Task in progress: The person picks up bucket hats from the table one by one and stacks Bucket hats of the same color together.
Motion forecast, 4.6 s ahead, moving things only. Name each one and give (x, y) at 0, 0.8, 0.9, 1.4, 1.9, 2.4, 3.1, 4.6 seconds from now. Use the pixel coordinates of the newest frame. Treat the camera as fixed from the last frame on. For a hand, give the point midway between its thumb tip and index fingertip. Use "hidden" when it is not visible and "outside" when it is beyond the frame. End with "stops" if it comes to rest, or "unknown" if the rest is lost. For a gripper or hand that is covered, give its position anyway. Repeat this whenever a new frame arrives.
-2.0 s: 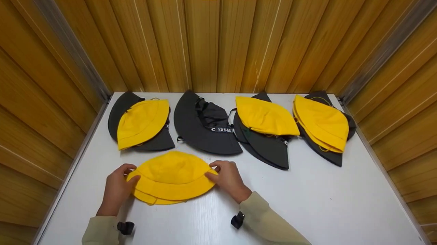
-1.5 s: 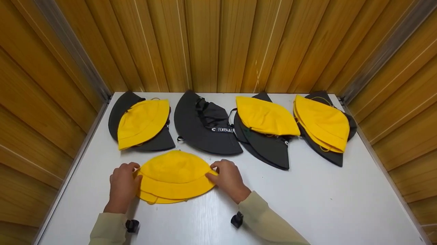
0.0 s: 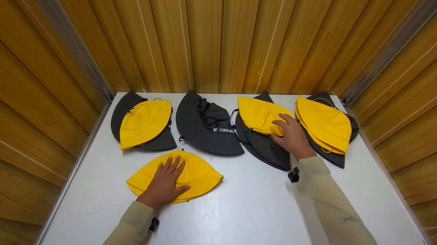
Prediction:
yellow bucket hat: (265, 116) (264, 115) (264, 114) (261, 111) (265, 116) (264, 120) (246, 134) (193, 126)
right hand: (275, 132) (284, 131) (285, 129) (287, 118) (294, 113) (294, 113) (280, 124) (236, 135)

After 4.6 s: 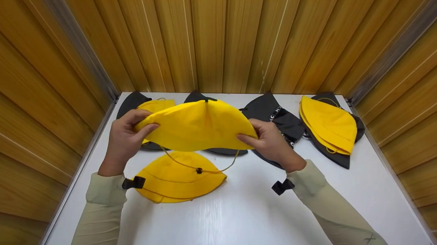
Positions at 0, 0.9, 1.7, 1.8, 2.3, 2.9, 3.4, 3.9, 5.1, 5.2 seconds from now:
yellow bucket hat: (197, 125) (182, 165) (182, 173) stops
yellow bucket hat: (330, 125) (330, 125) (330, 125) (330, 125) (330, 125) (330, 125) (330, 125) (327, 122) (333, 107) (334, 105)
left hand: (158, 122) (150, 158) (152, 166) (152, 165) (185, 167) unknown
right hand: (240, 135) (224, 167) (222, 173) (222, 173) (239, 159) (300, 136) (339, 133) (351, 137) (346, 112) (348, 111)

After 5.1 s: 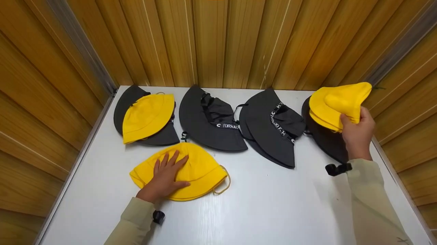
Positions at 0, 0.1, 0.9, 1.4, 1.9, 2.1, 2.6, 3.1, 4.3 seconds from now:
yellow bucket hat: (339, 105) (340, 103) (330, 98) (316, 104) (289, 123) (278, 129) (264, 135) (240, 113) (184, 148)
right hand: (349, 110) (351, 108) (350, 103) (341, 108) (316, 121) (307, 125) (295, 132) (292, 114) (225, 150)

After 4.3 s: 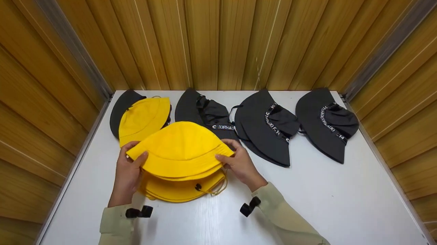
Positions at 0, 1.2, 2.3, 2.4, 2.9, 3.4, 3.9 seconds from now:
yellow bucket hat: (180, 150) (178, 168) stops
yellow bucket hat: (144, 120) (144, 120) (146, 119) (146, 118) (145, 119) (149, 116) (153, 110)
left hand: (146, 147) (149, 165) (136, 137) (132, 135) (125, 135) (135, 127) (139, 123)
right hand: (221, 151) (203, 165) (186, 182) stops

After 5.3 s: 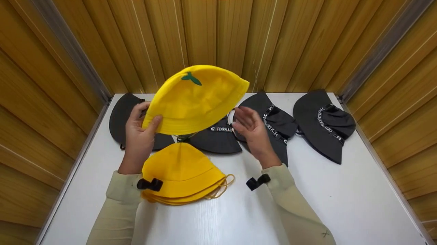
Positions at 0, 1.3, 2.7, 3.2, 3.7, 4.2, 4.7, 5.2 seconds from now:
yellow bucket hat: (194, 100) (189, 121) (175, 169) stops
left hand: (161, 111) (152, 126) (142, 166) (147, 169) (188, 165) unknown
right hand: (240, 119) (234, 121) (212, 165) (212, 167) (230, 153) (267, 139) (281, 145) (285, 139)

